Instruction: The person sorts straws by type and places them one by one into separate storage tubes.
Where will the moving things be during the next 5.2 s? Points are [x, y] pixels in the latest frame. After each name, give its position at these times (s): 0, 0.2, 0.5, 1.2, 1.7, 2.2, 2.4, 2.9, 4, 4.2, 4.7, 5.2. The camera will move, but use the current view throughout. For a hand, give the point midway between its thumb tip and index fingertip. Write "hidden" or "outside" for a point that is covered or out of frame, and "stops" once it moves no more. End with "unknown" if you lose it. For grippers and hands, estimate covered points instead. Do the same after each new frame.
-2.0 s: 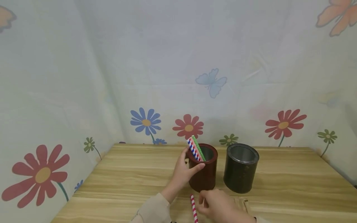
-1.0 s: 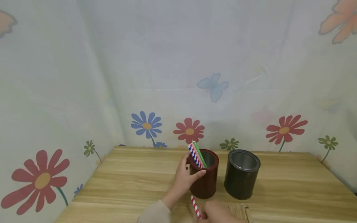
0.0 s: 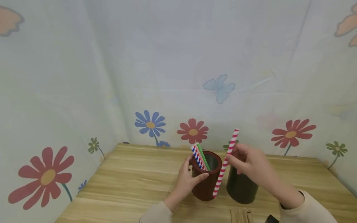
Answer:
pink and white striped straw: [226, 164] [225, 150] [225, 139] [210, 152] [205, 152] [201, 156] [201, 160] [208, 156] stops
left hand: [197, 160] [197, 160] [197, 160] [197, 160] [197, 160] [197, 160] [196, 160] [190, 163] [224, 212] [229, 222] outside outside
right hand: [221, 158] [223, 146] [222, 138] [206, 151] [201, 157] [201, 161] [202, 159] [212, 153] [246, 160] [247, 160] stops

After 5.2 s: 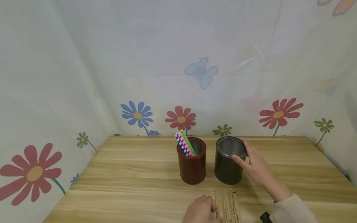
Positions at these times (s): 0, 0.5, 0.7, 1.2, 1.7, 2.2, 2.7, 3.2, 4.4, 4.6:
brown paper-wrapped straw: [218, 208] [212, 206] [212, 205] [214, 195] [208, 180] [214, 144] [221, 118] [227, 126] [244, 140] [244, 140]
left hand: [213, 212] [207, 210] [206, 209] [206, 199] [205, 173] [210, 136] [215, 113] [221, 121] [226, 144] [229, 152]

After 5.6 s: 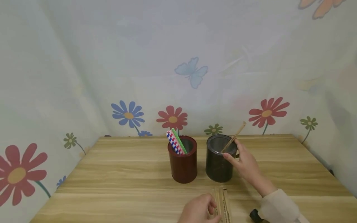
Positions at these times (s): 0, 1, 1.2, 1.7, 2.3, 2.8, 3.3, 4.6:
brown paper-wrapped straw: [217, 206] [215, 208] [216, 208] [215, 208] [212, 208] [209, 209] [209, 203] [209, 131]
left hand: [214, 210] [210, 218] [210, 218] [210, 216] [206, 215] [201, 216] [202, 207] [204, 134]

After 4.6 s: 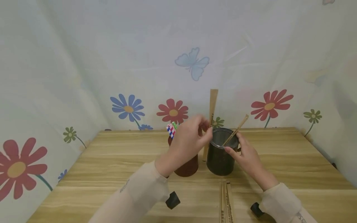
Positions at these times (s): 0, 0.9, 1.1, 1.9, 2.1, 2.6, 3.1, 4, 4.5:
brown paper-wrapped straw: [210, 126] [222, 118] [225, 122] [228, 131] [228, 130] [234, 133] stops
left hand: [205, 129] [216, 124] [218, 131] [218, 141] [218, 141] [218, 141] [217, 152] [217, 196] [214, 209]

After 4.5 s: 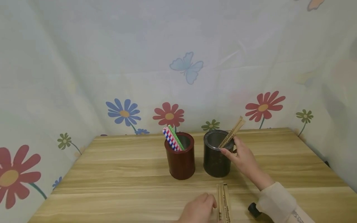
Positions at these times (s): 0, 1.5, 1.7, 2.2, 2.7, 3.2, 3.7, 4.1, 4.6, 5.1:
brown paper-wrapped straw: [220, 204] [215, 205] [214, 201] [213, 196] [208, 186] [201, 160] [200, 126] [200, 114] [207, 116] [211, 123]
left hand: [212, 211] [206, 214] [206, 211] [206, 205] [203, 194] [196, 164] [198, 132] [199, 120] [205, 120] [208, 127]

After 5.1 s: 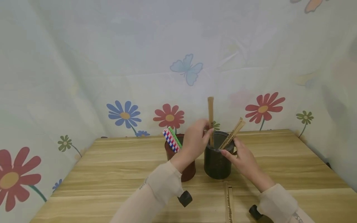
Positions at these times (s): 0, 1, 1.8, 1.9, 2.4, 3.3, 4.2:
brown paper-wrapped straw: [211, 124] [223, 133] [232, 134] stops
left hand: [208, 128] [213, 143] [214, 145] [214, 145] [215, 158] [218, 189] [224, 202]

